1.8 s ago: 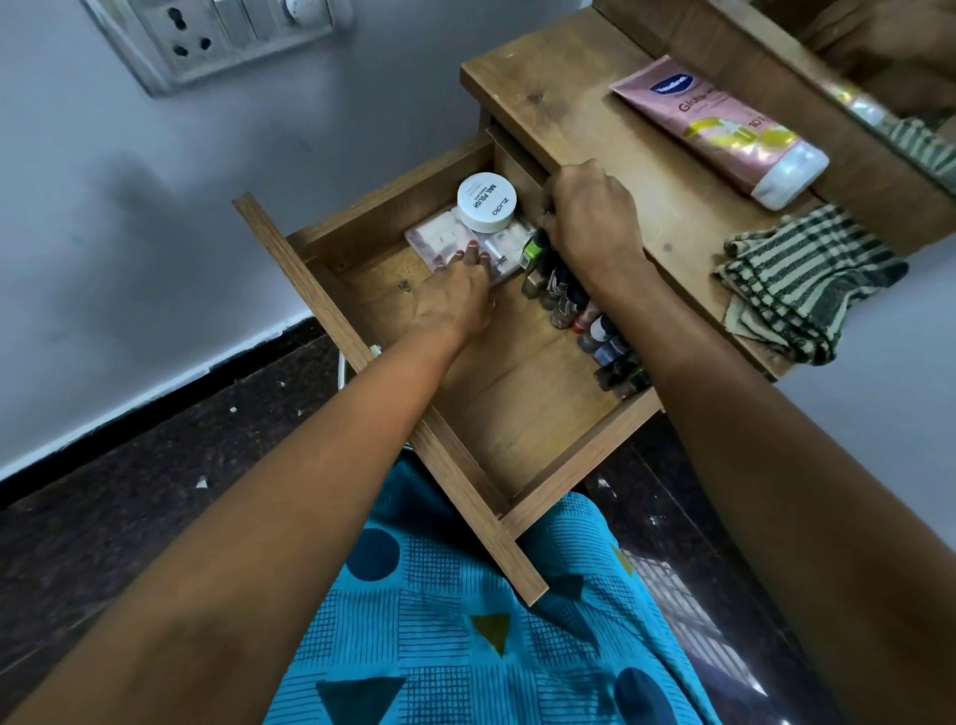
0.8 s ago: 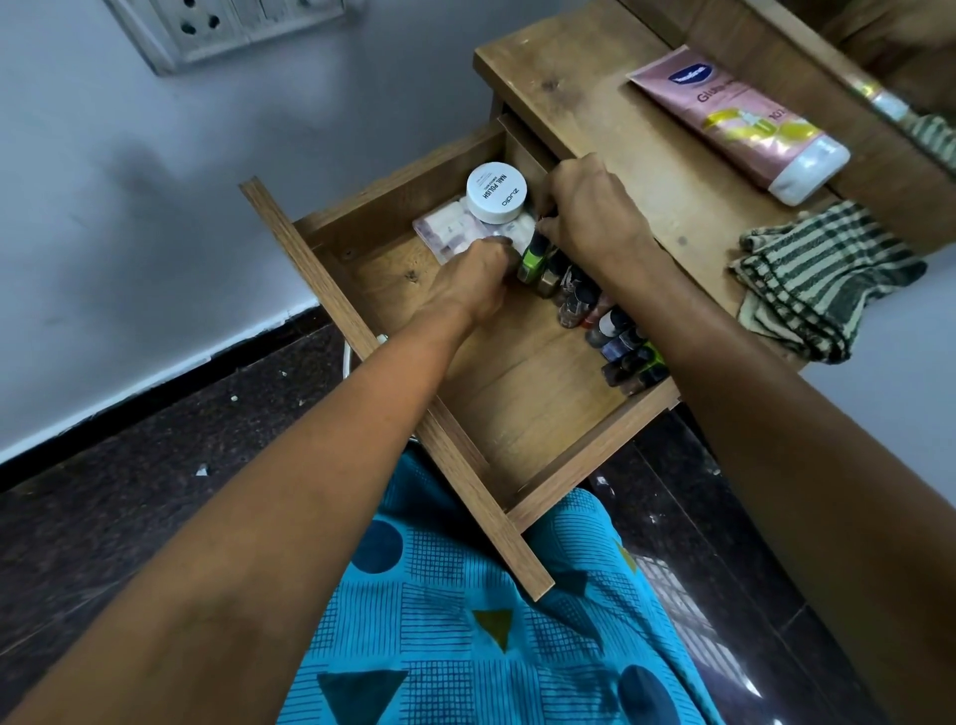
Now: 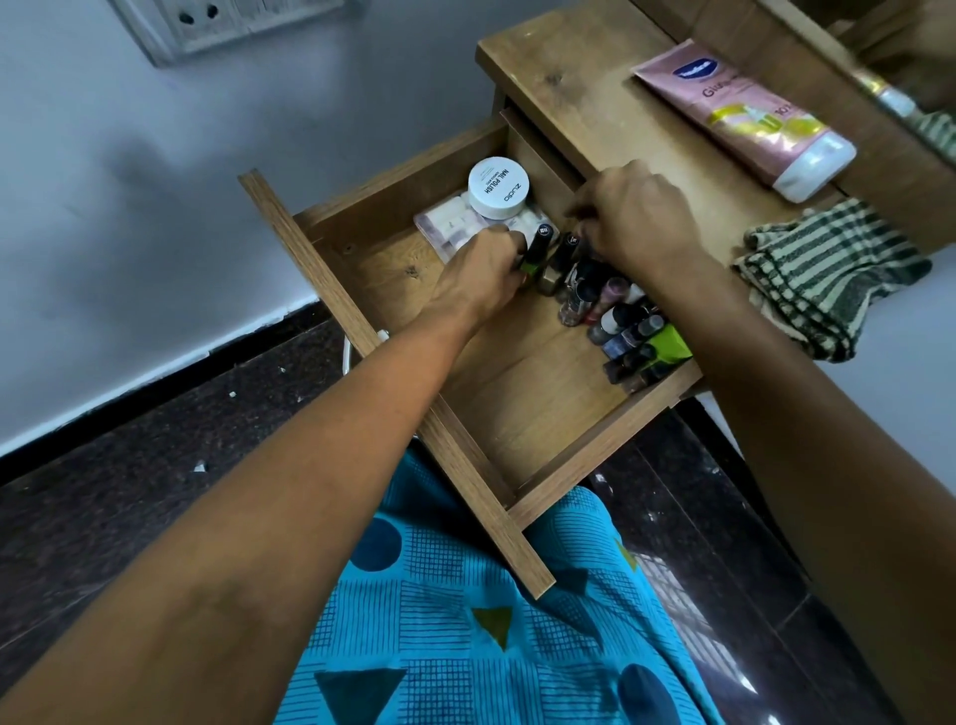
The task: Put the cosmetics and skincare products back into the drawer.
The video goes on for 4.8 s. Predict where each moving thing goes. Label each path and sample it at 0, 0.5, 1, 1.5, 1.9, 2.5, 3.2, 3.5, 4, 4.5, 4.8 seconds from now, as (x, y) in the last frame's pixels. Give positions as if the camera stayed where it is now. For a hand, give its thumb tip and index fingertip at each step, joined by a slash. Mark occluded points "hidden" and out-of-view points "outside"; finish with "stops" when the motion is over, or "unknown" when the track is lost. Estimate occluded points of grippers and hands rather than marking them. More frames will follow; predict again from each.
dark nail polish bottle with tall black cap: (559, 263) (556, 263) (559, 262) (559, 252) (559, 252) (564, 242) stops
left hand: (515, 267)/(512, 259) (526, 260)/(514, 255) (522, 262)/(517, 253) (517, 266)/(513, 257) (522, 267)/(514, 260) (532, 276)/(521, 266) (535, 269)/(515, 264) (524, 266)/(512, 260) (520, 271)/(513, 260) (523, 275)/(513, 266) (523, 280)/(512, 261)
right hand: (588, 207)/(578, 188) (581, 217)/(583, 202) (585, 215)/(586, 208) (599, 205)/(586, 203) (583, 202)/(579, 200) (575, 263)/(574, 234) (588, 282)/(580, 259) (576, 274)/(580, 252) (586, 279)/(588, 250) (616, 264)/(603, 253) (646, 266)/(628, 255)

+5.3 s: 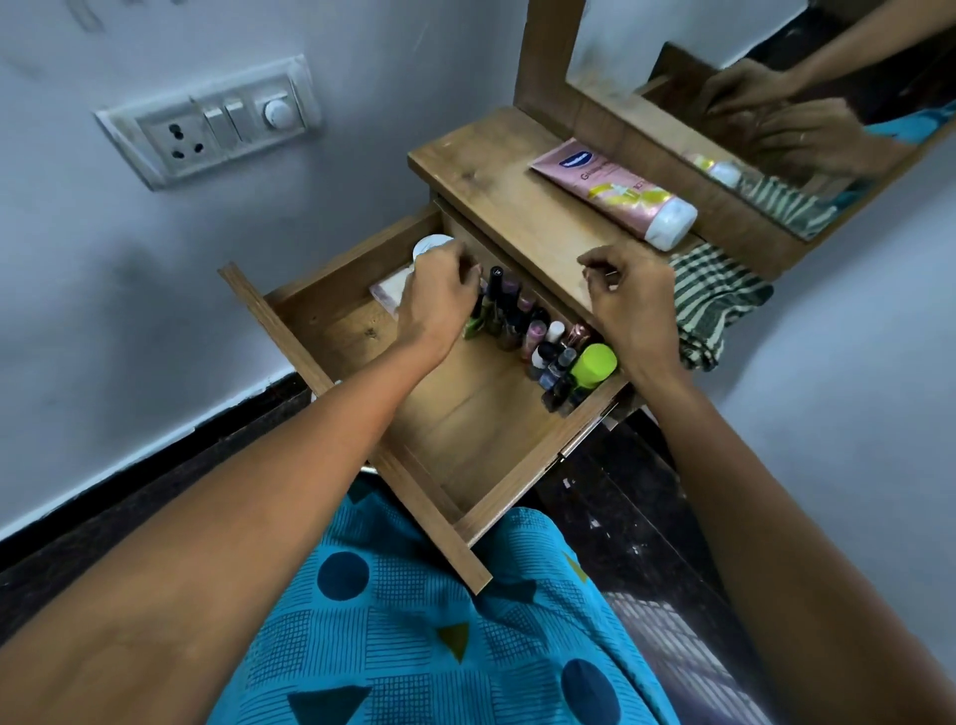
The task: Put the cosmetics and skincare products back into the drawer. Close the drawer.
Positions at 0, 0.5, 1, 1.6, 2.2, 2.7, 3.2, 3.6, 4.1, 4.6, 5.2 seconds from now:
wooden drawer: (426, 381) (426, 381) (426, 381) (426, 381) (426, 381) (426, 381) (426, 381) (426, 381) (427, 375) (434, 371) (492, 333)
pink Vaseline lotion tube: (615, 191) (615, 190) (592, 194) (477, 294) (437, 391) (431, 418) (430, 426) stops
left hand: (467, 258)/(469, 259) (576, 197)/(585, 205) (550, 178)/(540, 179) (415, 256)/(407, 256) (391, 351)/(374, 339) (386, 373)/(369, 357) (385, 375)/(365, 358) (374, 331)/(377, 339) (284, 448)/(314, 417) (298, 457)/(319, 437) (380, 390)/(400, 373)
right hand: (594, 267)/(582, 254) (649, 233)/(685, 186) (627, 238)/(666, 189) (510, 347)/(544, 292) (465, 453)/(496, 406) (455, 486)/(467, 413) (441, 475)/(465, 439) (443, 441)/(450, 415) (325, 474)/(316, 460) (327, 551)/(339, 509) (420, 434)/(421, 427)

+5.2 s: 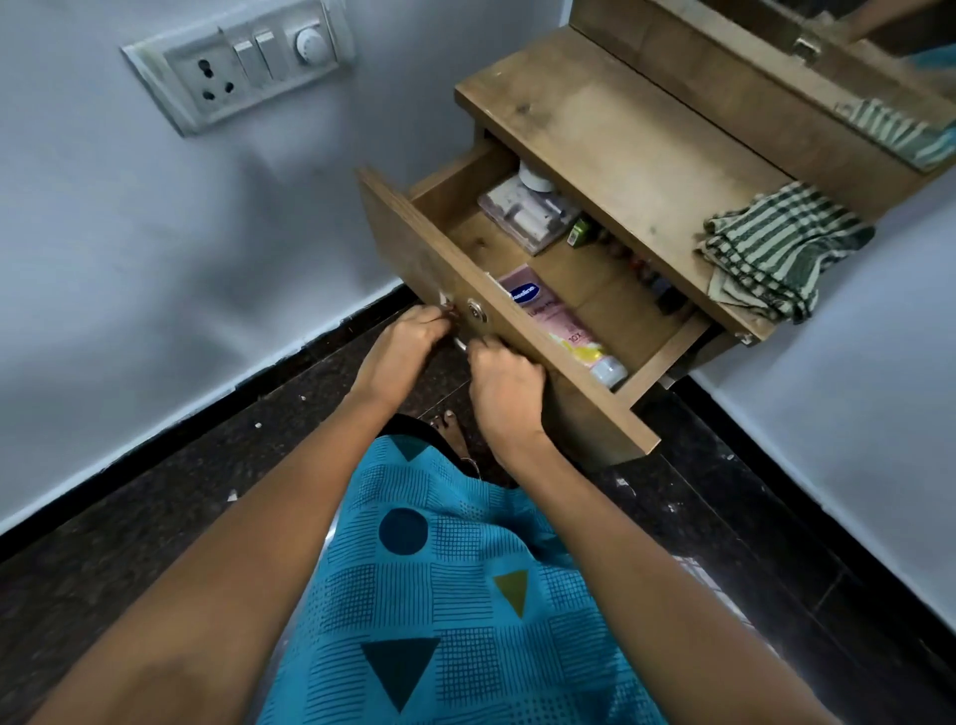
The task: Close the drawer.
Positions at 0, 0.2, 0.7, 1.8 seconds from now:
wooden drawer: (553, 284) (574, 264) (603, 246) (607, 251)
left hand: (431, 346)/(451, 328) (467, 317)/(487, 302) (528, 268)/(547, 254) (458, 279)/(435, 219)
right hand: (475, 390)/(478, 383) (508, 358)/(508, 356) (570, 314)/(565, 308) (496, 274)/(511, 213)

